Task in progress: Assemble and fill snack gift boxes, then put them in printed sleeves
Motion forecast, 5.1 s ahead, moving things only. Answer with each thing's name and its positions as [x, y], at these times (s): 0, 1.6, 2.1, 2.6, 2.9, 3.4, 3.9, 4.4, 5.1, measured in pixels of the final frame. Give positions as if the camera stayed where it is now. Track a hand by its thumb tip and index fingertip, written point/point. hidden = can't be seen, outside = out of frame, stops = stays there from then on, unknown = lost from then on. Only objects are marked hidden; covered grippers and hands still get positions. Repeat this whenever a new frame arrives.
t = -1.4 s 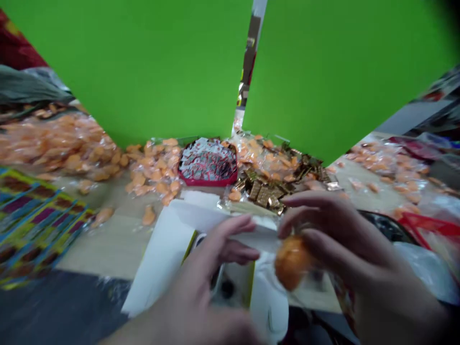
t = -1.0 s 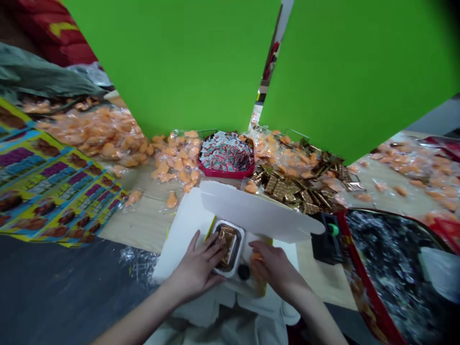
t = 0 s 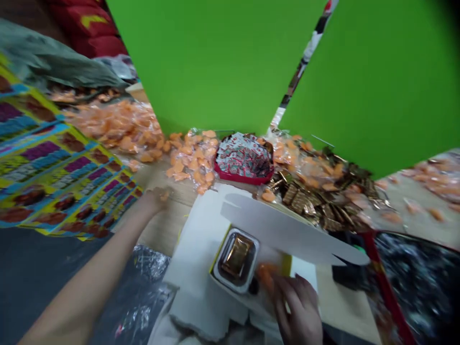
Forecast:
yellow and blue printed snack box: [255, 261] [255, 261] [255, 261] [255, 261] [255, 261] [255, 269] [249, 302] [265, 269] [266, 266]
wrapped orange drumstick snack: [163, 196] [246, 254] [246, 254] [246, 254] [246, 254] [246, 254] hidden hidden hidden
left hand: [170, 196]/[164, 196] [235, 165]/[234, 165] [233, 143]/[230, 142] unknown

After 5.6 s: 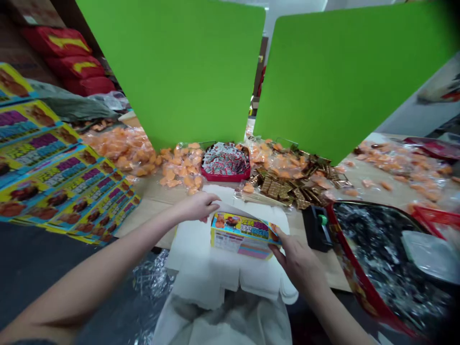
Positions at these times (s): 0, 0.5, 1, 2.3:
left hand: [217, 206]/[218, 209] [220, 237]/[226, 215] [233, 251]/[246, 224] [233, 237]/[245, 223]
right hand: [272, 244]/[274, 227] [276, 247]/[277, 233] [270, 247]/[258, 233] [331, 247]/[315, 244]

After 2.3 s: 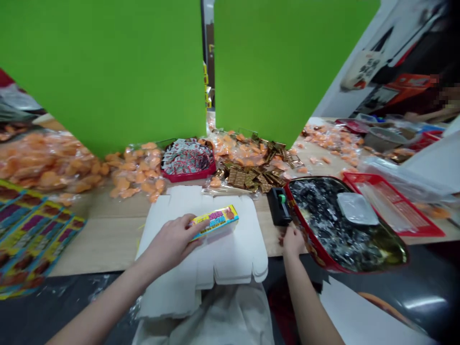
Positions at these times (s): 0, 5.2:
yellow and blue printed snack box: [216, 259] [213, 241]
left hand: [197, 238]/[207, 221] [206, 213]/[203, 207]
right hand: [288, 222]/[277, 223] [207, 204]/[204, 207]

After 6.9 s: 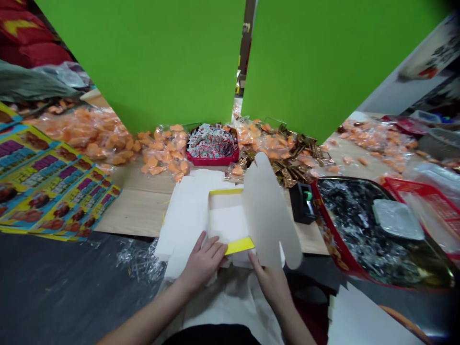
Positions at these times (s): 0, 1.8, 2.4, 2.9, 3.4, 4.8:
yellow and blue printed snack box: [234, 220] [219, 221] [226, 221] stops
wooden skewers in clear wrapper: hidden hidden [213, 220] [219, 215] [226, 211] hidden
small foil tray: hidden [402, 215] [402, 215] [405, 215] [252, 238] [222, 193]
left hand: [228, 256]/[230, 249] [228, 259]/[236, 248] [223, 261]/[229, 241] [231, 246]/[239, 233] [234, 255]/[247, 254] [265, 138]/[272, 133]

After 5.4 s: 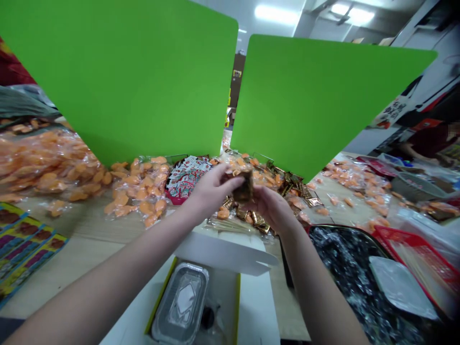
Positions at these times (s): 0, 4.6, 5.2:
gold foil packet: [243, 186] [180, 304] [180, 304]
right hand: [251, 190]/[239, 190] [247, 319]/[243, 304] [234, 318]/[230, 299]

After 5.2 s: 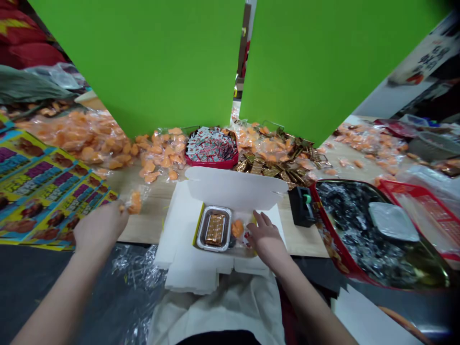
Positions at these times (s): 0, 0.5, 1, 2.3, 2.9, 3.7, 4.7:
yellow and blue printed snack box: [226, 225] [226, 225] [226, 225] [227, 243] [230, 216] [232, 215] [237, 217]
wrapped orange drumstick snack: hidden [230, 231] [218, 223] hidden hidden hidden hidden
wrapped orange drumstick snack: [134, 202] [151, 235] stops
left hand: [126, 208]/[123, 212] [218, 231]/[215, 228] [218, 244]/[220, 221] [195, 251]/[204, 231] [215, 216]/[210, 203] [202, 189]/[203, 191] [223, 223]/[240, 206]
right hand: [254, 237]/[250, 228] [242, 223]/[239, 216] [249, 239]/[247, 226] [253, 263]/[254, 239] [268, 192]/[269, 201] [257, 220]/[260, 204] [269, 232]/[268, 218]

